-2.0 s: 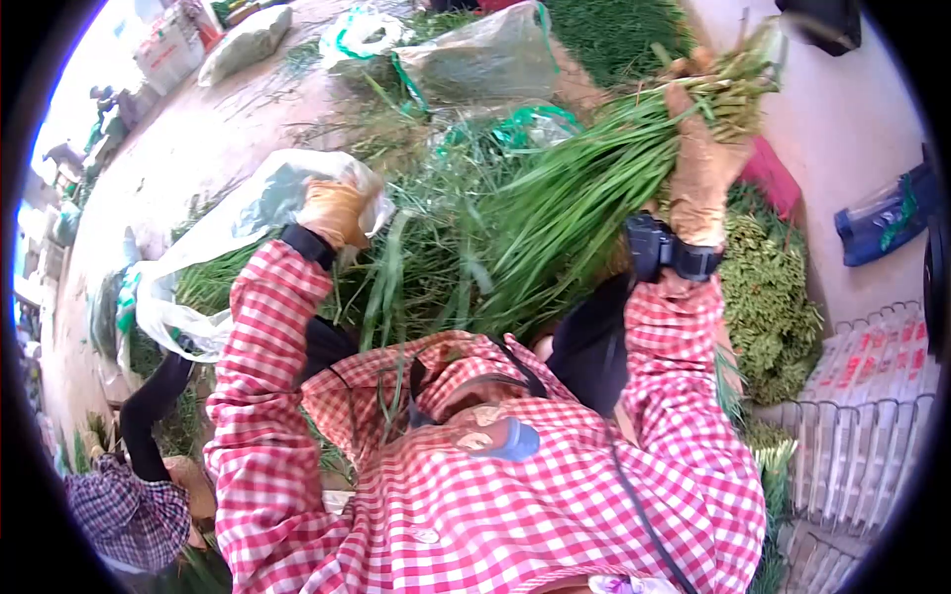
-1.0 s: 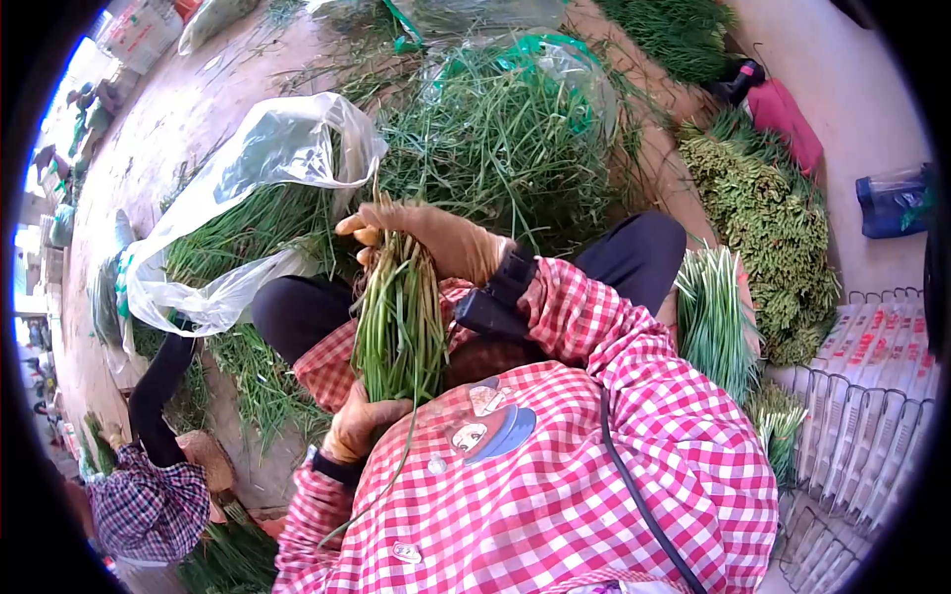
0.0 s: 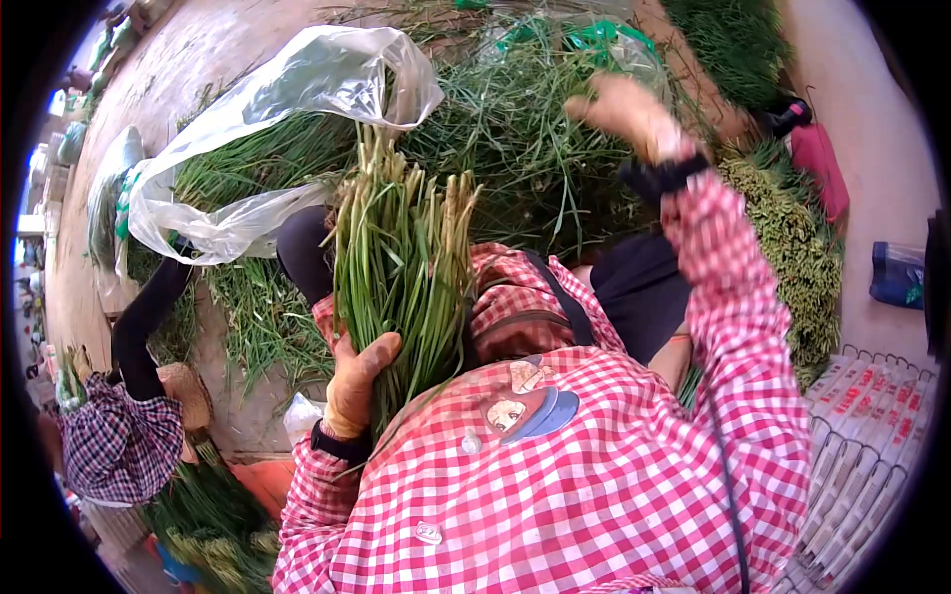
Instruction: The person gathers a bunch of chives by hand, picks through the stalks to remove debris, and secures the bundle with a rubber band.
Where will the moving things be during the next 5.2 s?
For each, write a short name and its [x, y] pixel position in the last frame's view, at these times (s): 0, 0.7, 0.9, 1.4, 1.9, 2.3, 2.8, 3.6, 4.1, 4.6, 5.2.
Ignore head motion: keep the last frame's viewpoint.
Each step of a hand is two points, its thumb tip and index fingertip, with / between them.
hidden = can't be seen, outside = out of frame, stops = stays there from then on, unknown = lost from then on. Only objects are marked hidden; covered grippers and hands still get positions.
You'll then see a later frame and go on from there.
bunch of green chives: [401, 275] [424, 276] [416, 282] [410, 274] [432, 270] [399, 276] [419, 278] [415, 279] [426, 278] [439, 264] [479, 263]
left hand: [384, 337]/[385, 309] [366, 329]/[388, 313] [363, 339]/[376, 313] [353, 332]/[380, 313] [387, 359]/[390, 330] [366, 357]/[375, 336] [385, 364]/[391, 329] [386, 341]/[388, 317] [391, 352]/[393, 320] [385, 352]/[392, 329] [451, 341]/[429, 270]
right hand: [565, 90]/[587, 80] [468, 156]/[457, 163] [558, 89]/[558, 78] [464, 273]/[466, 247] [576, 90]/[568, 82] [627, 94]/[638, 84] [526, 226]/[517, 222] [541, 162]/[534, 165] [476, 270]/[447, 230] [571, 102]/[568, 115] [551, 5]/[474, 7]

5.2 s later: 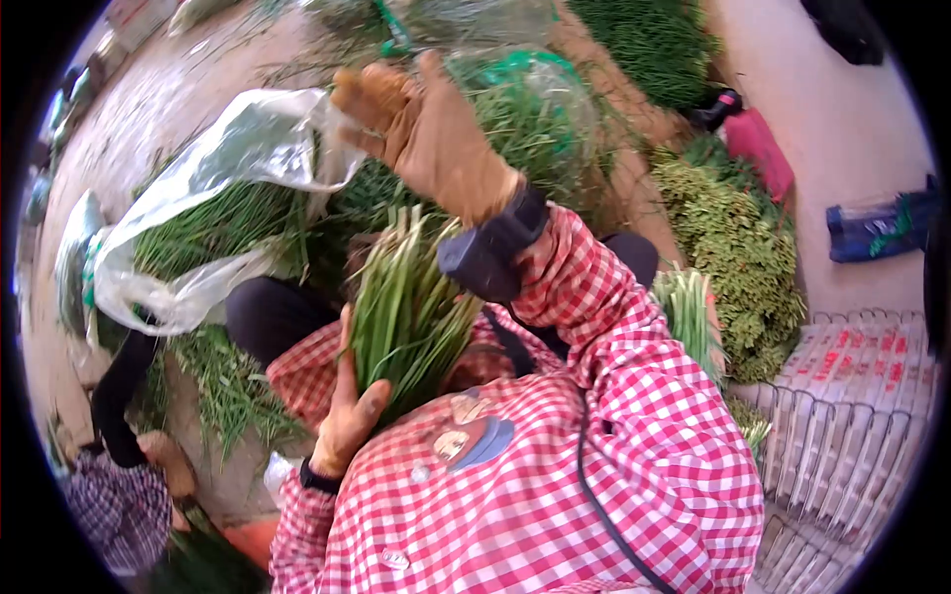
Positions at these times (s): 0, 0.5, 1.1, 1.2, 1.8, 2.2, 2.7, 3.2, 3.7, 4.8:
bunch of green chives: [404, 312] [411, 370] [417, 357] [426, 321] [358, 373] stops
left hand: [385, 386]/[363, 323] [392, 345]/[396, 339] [414, 389]/[406, 331] [422, 392]/[394, 329] [332, 337]/[317, 248] [394, 239]/[351, 198] [270, 185]/[264, 185] [326, 196]/[364, 194] [305, 265]/[365, 189] [377, 267]/[376, 183]
right hand: [440, 58]/[370, 73] [242, 255]/[236, 217] [288, 239]/[293, 242] [342, 132]/[318, 167] [294, 135]/[283, 153] [287, 252]/[294, 255] [341, 142]/[342, 129] [186, 118]/[206, 117] [305, 400]/[310, 368] [372, 318]/[381, 302]

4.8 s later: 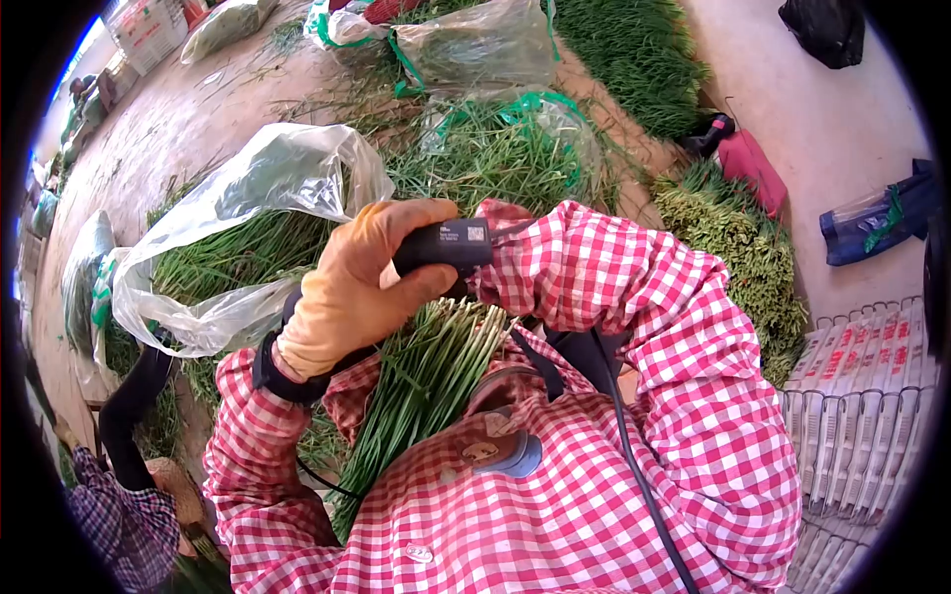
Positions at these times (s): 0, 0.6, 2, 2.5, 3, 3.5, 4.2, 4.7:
left hand: [444, 278]/[449, 204] [339, 182]/[359, 164] [550, 281]/[557, 295] [558, 330]/[556, 314] [550, 295]/[558, 308] [635, 239]/[637, 250] [309, 360]/[306, 339] [176, 159]/[204, 124]
right hand: [415, 337]/[421, 324] [342, 375]/[363, 373] [376, 181]/[393, 249] [294, 102]/[296, 127] [404, 68]/[374, 120] [489, 241]/[496, 247] [419, 232]/[435, 225] [345, 262]/[342, 269]

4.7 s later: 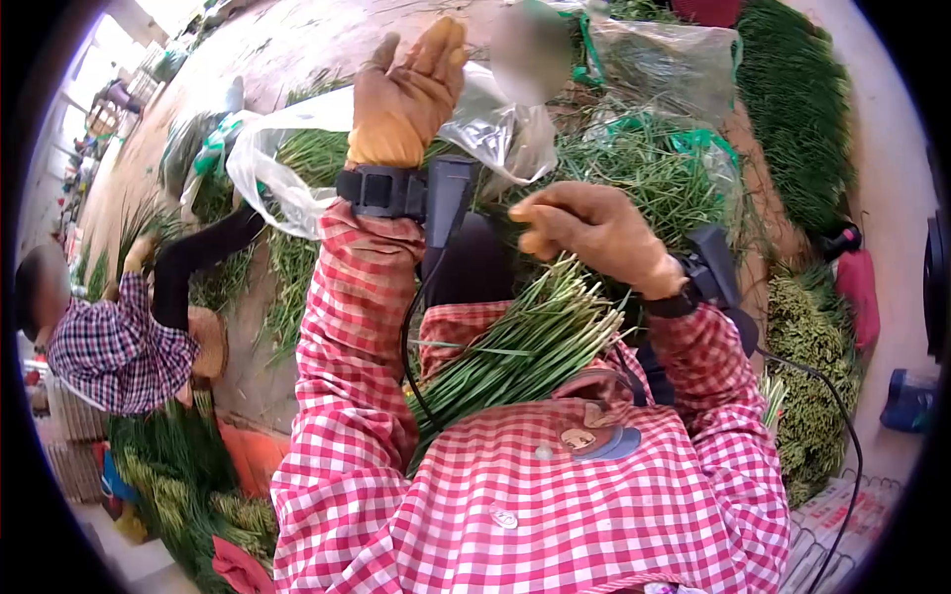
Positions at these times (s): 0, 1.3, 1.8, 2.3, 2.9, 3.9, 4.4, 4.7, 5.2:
bunch of green chives: [513, 349] [513, 349] [513, 349] [513, 349] [513, 349] [513, 349] [513, 349] [522, 338] [485, 303]
left hand: [383, 41]/[429, 21] [601, 12]/[718, 42] outside [446, 26]/[474, 39] [450, 13]/outside [520, 77]/[541, 90] [369, 212]/[381, 202] [480, 394]/[438, 342] [501, 388]/[469, 321]
right hand: [539, 210]/[526, 215] [490, 186]/[445, 202] [469, 253]/[447, 227] [550, 204]/[536, 206] [366, 358]/[389, 349] [378, 354]/[350, 282] [524, 213]/[521, 154] [625, 353]/[637, 343] [554, 300]/[517, 279]

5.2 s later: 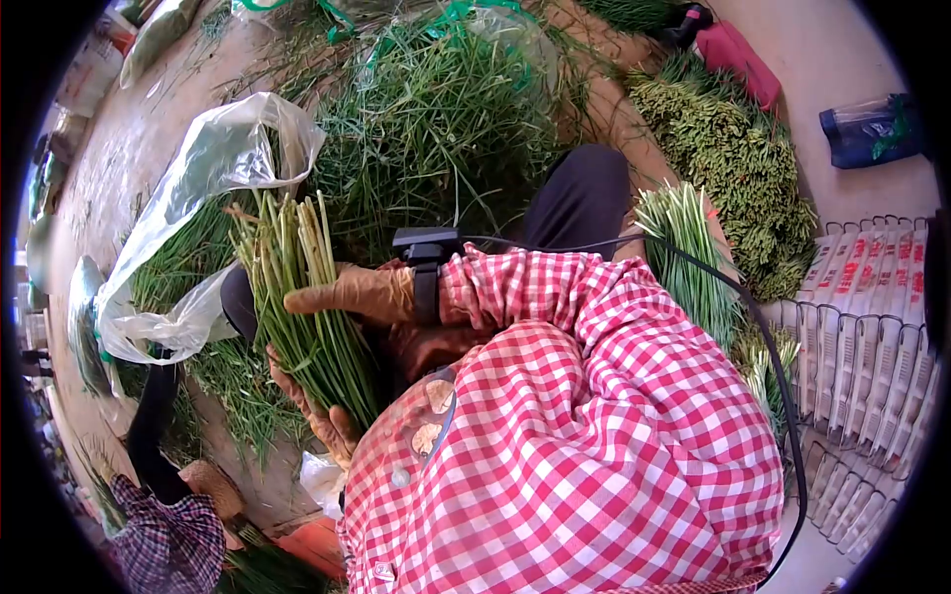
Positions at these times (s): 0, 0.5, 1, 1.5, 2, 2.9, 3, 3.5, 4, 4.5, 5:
bunch of green chives: [309, 319] [285, 284] [316, 323] [343, 302] [318, 307] [332, 301] [298, 303] [349, 288] [361, 303] [337, 292] [336, 310]
left hand: [333, 401]/[277, 360] [338, 430]/[297, 376] [331, 420]/[334, 379] [342, 387]/[335, 364] [312, 382]/[322, 358] [320, 392]/[330, 364] [315, 379]/[329, 352] [345, 387]/[355, 352] [298, 421]/[333, 366] [299, 422]/[321, 364] [317, 400]/[345, 331]
right hand: [295, 305]/[277, 300] [282, 301]/[258, 273] [317, 153]/[282, 195] outside/[417, 6] [356, 311]/[352, 295] [329, 199]/[324, 123] [346, 341]/[289, 220] [351, 276]/[327, 240] [397, 127]/[391, 122] [482, 97]/[470, 63] [380, 306]/[376, 285]

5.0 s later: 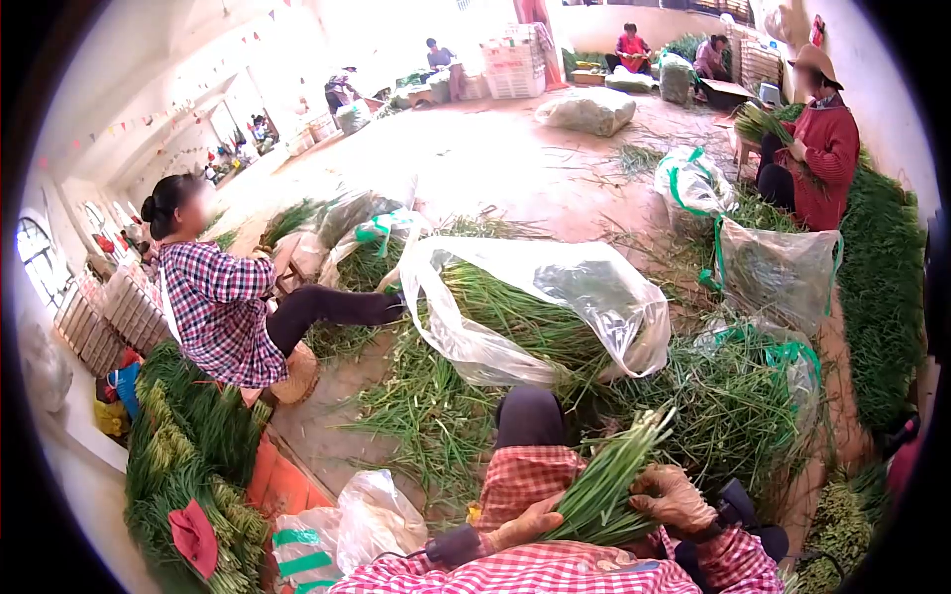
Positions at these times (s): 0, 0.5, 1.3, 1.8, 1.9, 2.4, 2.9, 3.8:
bunch of green chives: [609, 483] [609, 483] [611, 491] [606, 493] [610, 489] [613, 490] [622, 485] [591, 503]
left hand: [554, 510]/[586, 492] [562, 517]/[587, 495] [561, 504]/[571, 495] [547, 519]/[553, 500] [539, 524]/[550, 502] [538, 525]/[551, 508] [541, 524]/[553, 504] [499, 493]/[513, 488]
right hand: [630, 506]/[636, 493] [621, 519]/[628, 512] [721, 441]/[729, 420] [672, 444]/[664, 436] [702, 411]/[698, 403] [641, 477]/[642, 456] [654, 479]/[672, 451] [667, 483]/[665, 477]

